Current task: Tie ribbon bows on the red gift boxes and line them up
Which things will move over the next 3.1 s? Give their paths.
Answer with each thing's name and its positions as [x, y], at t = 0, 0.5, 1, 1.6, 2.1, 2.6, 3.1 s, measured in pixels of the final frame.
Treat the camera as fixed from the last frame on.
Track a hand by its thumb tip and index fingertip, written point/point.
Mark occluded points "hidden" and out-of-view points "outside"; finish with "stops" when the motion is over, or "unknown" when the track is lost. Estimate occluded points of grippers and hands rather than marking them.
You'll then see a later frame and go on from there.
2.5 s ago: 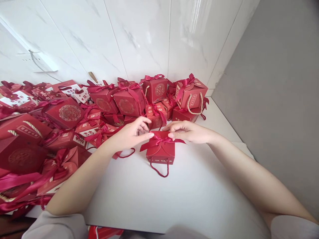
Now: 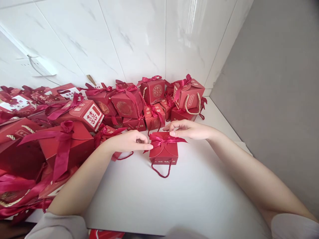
left hand: [153, 147]/[144, 151] [151, 149]/[138, 151] [152, 143]/[152, 128] [161, 137]/[154, 139] [156, 146]/[146, 152] [155, 148]/[145, 154] [150, 149]/[141, 150]

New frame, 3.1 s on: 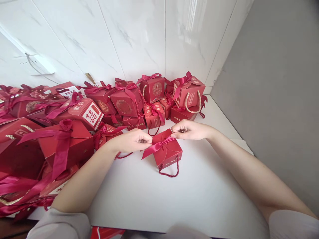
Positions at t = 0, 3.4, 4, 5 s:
red gift box with ribbon bow and red cord handles: [166, 150] [156, 134] [163, 131] [157, 136]
left hand: [150, 147]/[140, 148] [141, 130]/[156, 127] [145, 127]/[153, 126] unknown
right hand: [172, 137]/[185, 135] [165, 152]/[169, 122] [168, 145]/[177, 119] [171, 144]/[172, 124]

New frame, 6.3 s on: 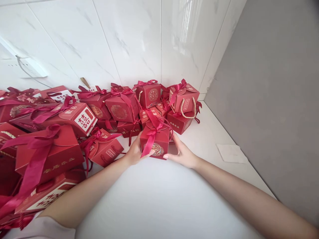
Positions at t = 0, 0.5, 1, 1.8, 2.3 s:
red gift box with ribbon bow and red cord handles: [156, 141] [157, 141] [158, 141] [155, 155] [161, 155]
left hand: [154, 150]/[152, 133] [156, 155]/[152, 132] [150, 149]/[151, 132] [148, 140]/[150, 139] [145, 144]/[148, 141]
right hand: [164, 157]/[166, 128] [165, 159]/[164, 133] [166, 159]/[164, 135] [178, 147]/[175, 143] [174, 140]/[171, 134]

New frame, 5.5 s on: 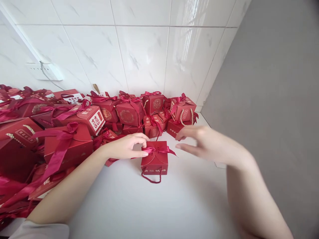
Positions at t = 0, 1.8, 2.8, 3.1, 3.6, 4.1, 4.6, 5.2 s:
red gift box with ribbon bow and red cord handles: [155, 158] [149, 162] [148, 163] [147, 162] [147, 164] [148, 164] [151, 165] [149, 159]
left hand: [148, 152]/[142, 153] [149, 151]/[140, 151] [148, 161]/[140, 152] [144, 160]/[133, 155] [144, 151]/[132, 155] [147, 152]/[135, 157] [148, 155]/[138, 157] [152, 153]/[136, 157]
right hand: [183, 144]/[183, 143] [170, 203]/[151, 188] [163, 167]/[166, 172] [161, 158]/[164, 164] [164, 164]/[168, 170] [169, 168]/[171, 174] [171, 164]/[172, 165] [166, 160]/[172, 170]

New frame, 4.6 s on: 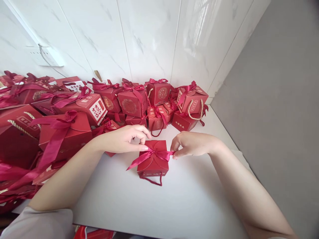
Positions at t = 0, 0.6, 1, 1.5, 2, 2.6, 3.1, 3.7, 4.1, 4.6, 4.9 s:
red gift box with ribbon bow and red cord handles: [153, 159] [151, 153] [151, 152] [152, 153] stops
left hand: [149, 148]/[139, 150] [154, 146]/[137, 150] [155, 143]/[144, 151] [157, 143]/[143, 151] [148, 146]/[134, 148] [146, 153]/[132, 145] [148, 156]/[134, 147] [147, 155]/[136, 146] [146, 156]/[138, 148] [155, 148]/[151, 146] [155, 148]/[152, 148]
right hand: [174, 159]/[175, 160] [170, 155]/[175, 165] [167, 165]/[176, 177] [174, 185]/[187, 181] [164, 146]/[158, 142] [162, 141]/[163, 142] [160, 144]/[168, 146] [160, 146]/[169, 147] [159, 147]/[169, 148] [162, 147]/[164, 144] [160, 141]/[169, 141]

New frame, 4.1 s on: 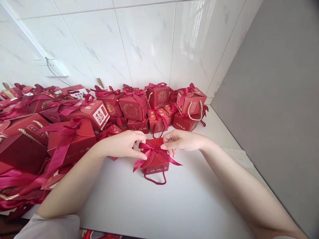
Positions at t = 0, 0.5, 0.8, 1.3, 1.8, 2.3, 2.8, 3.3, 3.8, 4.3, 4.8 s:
red gift box with ribbon bow and red cord handles: [155, 157] [155, 157] [154, 157] [154, 159] [155, 158] [162, 149] [160, 141] [161, 141] [162, 143] [164, 136] [163, 132]
left hand: [148, 158]/[140, 151] [156, 150]/[153, 148] [156, 150]/[153, 151] [156, 151]/[152, 152] [148, 178]/[154, 131] [151, 159]/[150, 121] [155, 159]/[152, 125] [156, 160]/[153, 132] [159, 158]/[154, 130] [154, 151]/[155, 128] [148, 143]/[158, 132]
right hand: [160, 148]/[170, 150] [163, 149]/[165, 146] [161, 143]/[169, 143] [165, 144]/[170, 144] [172, 137]/[169, 133] [177, 162]/[162, 126] [178, 148]/[163, 117] [169, 156]/[163, 130] [168, 157]/[167, 127] [170, 147]/[167, 131] [172, 137]/[167, 134]

